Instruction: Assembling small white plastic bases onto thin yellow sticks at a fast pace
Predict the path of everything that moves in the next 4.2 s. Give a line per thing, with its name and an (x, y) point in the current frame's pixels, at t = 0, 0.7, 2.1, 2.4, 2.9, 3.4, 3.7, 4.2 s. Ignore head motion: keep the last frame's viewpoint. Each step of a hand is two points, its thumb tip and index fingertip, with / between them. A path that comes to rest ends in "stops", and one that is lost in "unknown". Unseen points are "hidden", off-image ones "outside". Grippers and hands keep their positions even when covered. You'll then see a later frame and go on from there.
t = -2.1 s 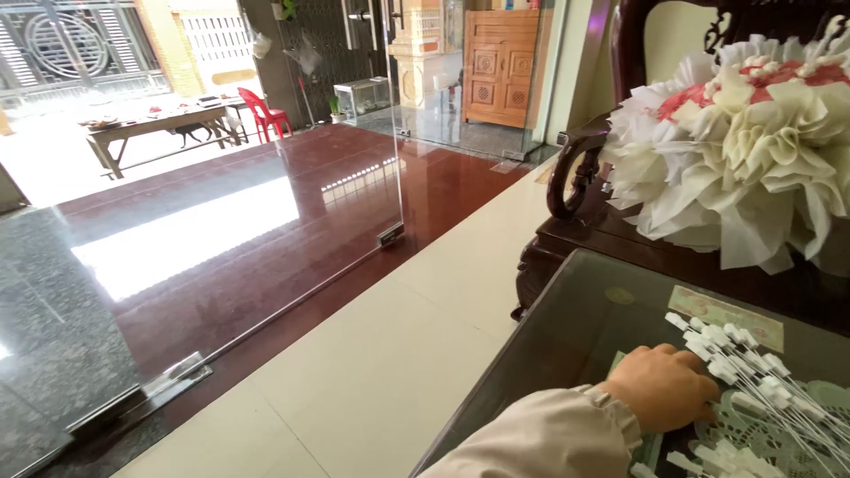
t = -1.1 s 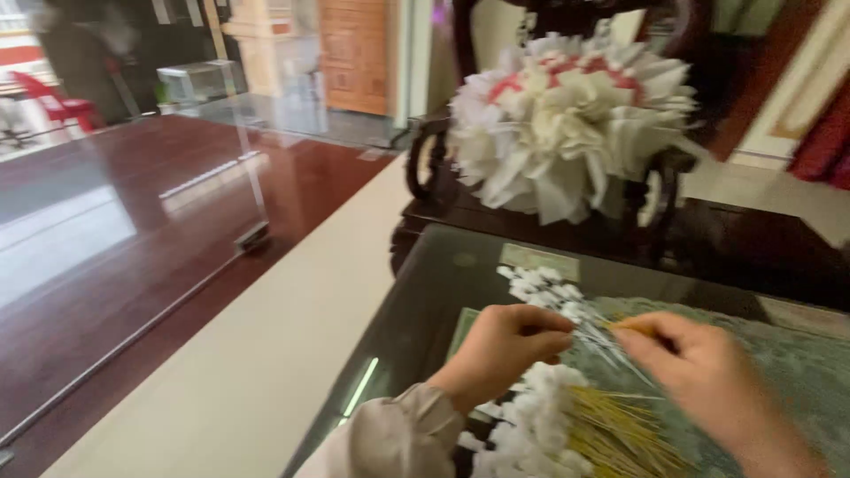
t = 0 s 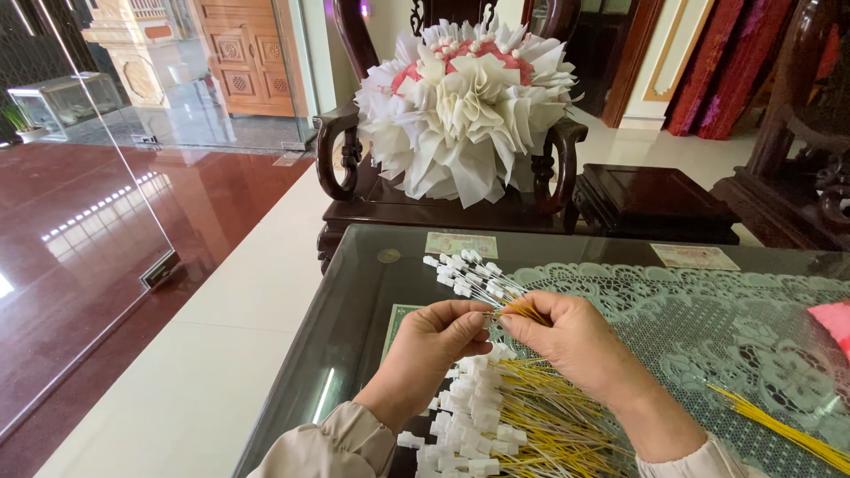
bunch of thin yellow sticks: (521, 311) (532, 307) (520, 318) (508, 324) (516, 315) (529, 298) (645, 213) (581, 243)
white plastic base with white wire: hidden (478, 317) (482, 327) (479, 326) (481, 329) (482, 340) (503, 347) hidden
left hand: (482, 315)/(491, 315) (475, 317)/(488, 314) (474, 321)/(477, 313) (468, 318)/(469, 308) (472, 322)/(474, 309) (478, 335)/(476, 317) (467, 326)/(474, 314) (482, 317)/(479, 308)
right hand: (503, 320)/(502, 330) (510, 316)/(512, 331) (504, 327)/(526, 350) (493, 328)/(509, 353) (501, 328)/(513, 348) (519, 307)/(512, 321) (638, 229)/(609, 237) (589, 256)/(566, 279)

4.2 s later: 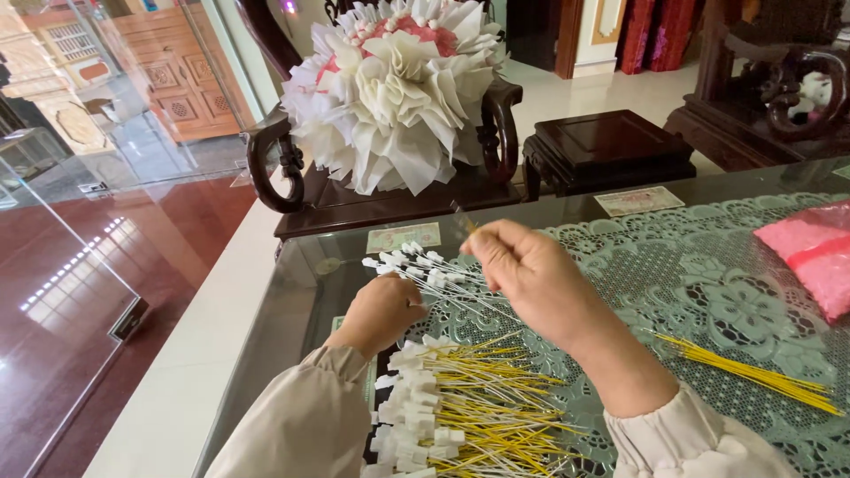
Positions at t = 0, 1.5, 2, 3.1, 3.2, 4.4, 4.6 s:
bunch of thin yellow sticks: (469, 226) (441, 312) (439, 315) (437, 314) (442, 310) (439, 317) (437, 317)
white plastic base with white wire: (414, 304) (402, 329) stops
left hand: (423, 311)/(421, 301) (393, 330)/(402, 321) (391, 330)/(397, 322) (392, 335)/(394, 327) stops
right hand: (478, 239)/(463, 267) (423, 322)/(440, 342) (419, 326)/(435, 346) (427, 324)/(445, 338) (430, 323)/(448, 338) (419, 329)/(437, 346) (420, 329)/(437, 347)

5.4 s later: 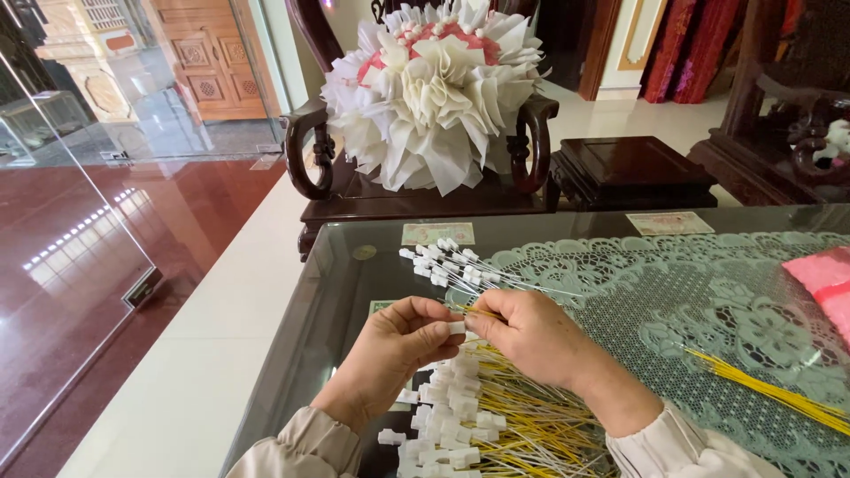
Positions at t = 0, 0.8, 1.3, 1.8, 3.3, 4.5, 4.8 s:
bunch of thin yellow sticks: (481, 313) (550, 226) (508, 275) (482, 298) (503, 297) (509, 296) (501, 299)
white plastic base with white wire: (406, 254) (406, 254) (403, 258) (453, 302) (456, 312) stops
left hand: (446, 326)/(445, 320) (403, 261)/(406, 233) (408, 268)/(408, 261) (463, 303)/(466, 305) (447, 308)/(462, 297) stops
right hand: (467, 320)/(481, 340) (559, 241)/(553, 260) (514, 284)/(509, 295) (493, 302)/(489, 312) (487, 302)/(496, 324) (491, 305)/(509, 325) (487, 309)/(506, 328)

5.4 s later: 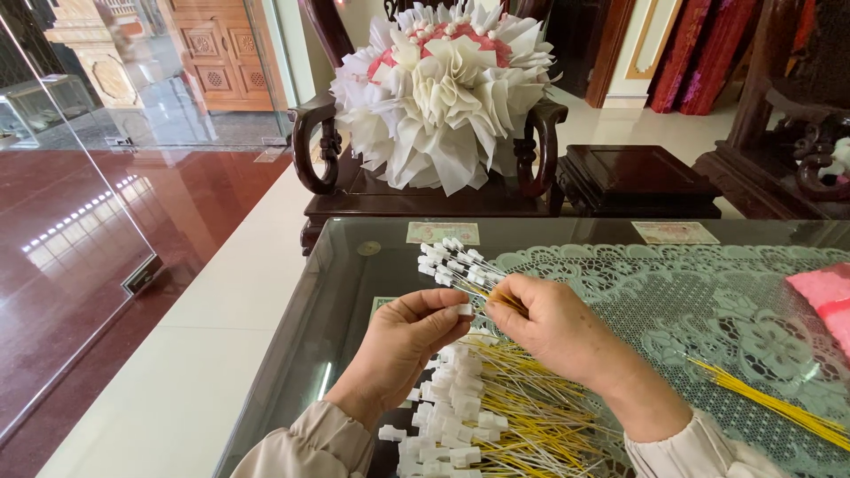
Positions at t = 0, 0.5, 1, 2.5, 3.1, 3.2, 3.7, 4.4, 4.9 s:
bunch of thin yellow sticks: (505, 300) (498, 302) (495, 309) (528, 248) (480, 289) (474, 289) (508, 287) stops
left hand: (456, 310)/(462, 300) (459, 312)/(465, 303) (462, 317)/(465, 310) (480, 265)/(492, 265) (474, 299)/(471, 279) (467, 293)/(468, 280) (472, 301)/(473, 289) (445, 295)/(455, 284) (450, 302)/(460, 291)
right hand: (488, 307)/(499, 324) (485, 308)/(502, 326) (483, 317)/(492, 328) (538, 257)/(535, 265) (493, 299)/(484, 303) (488, 298)/(478, 300) (491, 300)/(483, 300) (495, 304)/(489, 307) (496, 303)/(495, 305)

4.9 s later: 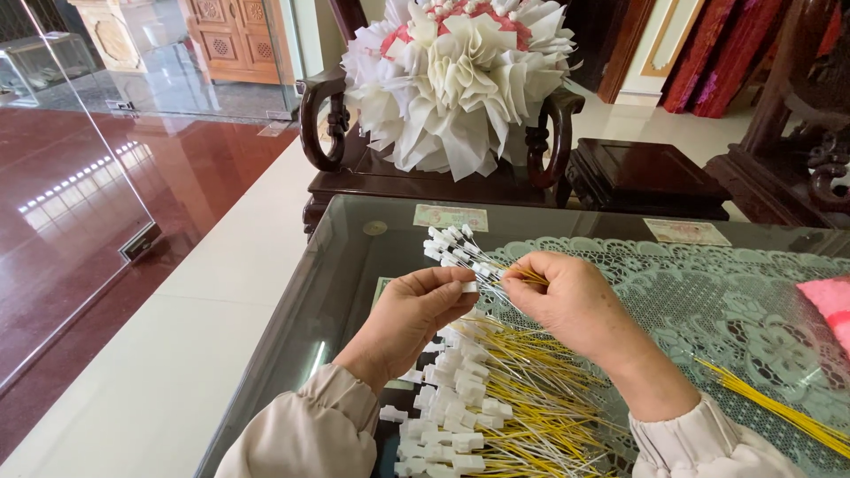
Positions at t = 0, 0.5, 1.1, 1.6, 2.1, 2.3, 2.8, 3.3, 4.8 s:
bunch of thin yellow sticks: (526, 275) (518, 281) (508, 287) (667, 196) (648, 173) (635, 185) (593, 219) (525, 276) (526, 280)
white plastic base with white wire: (469, 287) (470, 289) (473, 294) (492, 325) hidden hidden hidden hidden hidden
white plastic base with white wire: hidden hidden hidden hidden hidden hidden (506, 263) (474, 277) (472, 287)
left hand: (461, 285)/(471, 275) (461, 285)/(471, 276) (468, 291)/(476, 282) (485, 327)/(489, 319) (509, 283)/(506, 276) (512, 278)/(505, 277) (522, 268)/(522, 264) (477, 279)/(478, 268) (463, 282)/(471, 277)
right hand: (508, 289)/(507, 291) (504, 292)/(501, 295) (494, 294)/(491, 296) (647, 190)/(614, 200) (651, 185)/(628, 199) (639, 194)/(615, 209) (587, 225)/(573, 234) (510, 285)/(510, 298) (511, 286)/(506, 289)

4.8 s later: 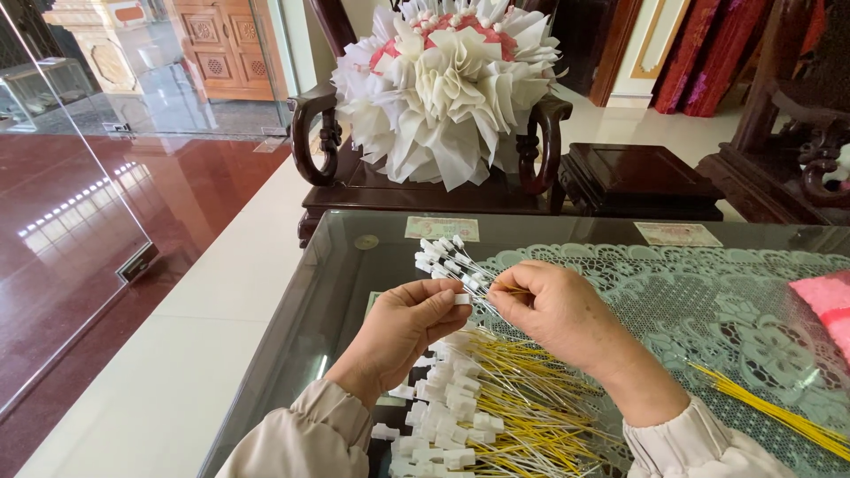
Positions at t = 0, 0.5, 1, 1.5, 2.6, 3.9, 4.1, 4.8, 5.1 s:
bunch of thin yellow sticks: (513, 291) (511, 290) (502, 295) hidden (525, 243) (519, 290) (516, 291) (509, 295) (506, 297)
white plastic base with white wire: (461, 299) (463, 298) (468, 302) (469, 332) hidden hidden hidden hidden hidden
white plastic base with white wire: hidden hidden hidden hidden (484, 281) (457, 294) stops
left hand: (451, 294)/(460, 289) (452, 292)/(461, 288) (460, 295)/(467, 292) (467, 321)/(471, 322) (491, 292)/(492, 281) (443, 284)/(456, 291) stops
right hand: (498, 297)/(493, 300) (497, 295)/(492, 299) (489, 299)/(488, 304) (576, 223)/(552, 230) (546, 248)/(532, 248) (496, 293)/(497, 302) (494, 295)/(497, 306) (494, 298)/(491, 303) (493, 299)/(489, 304)

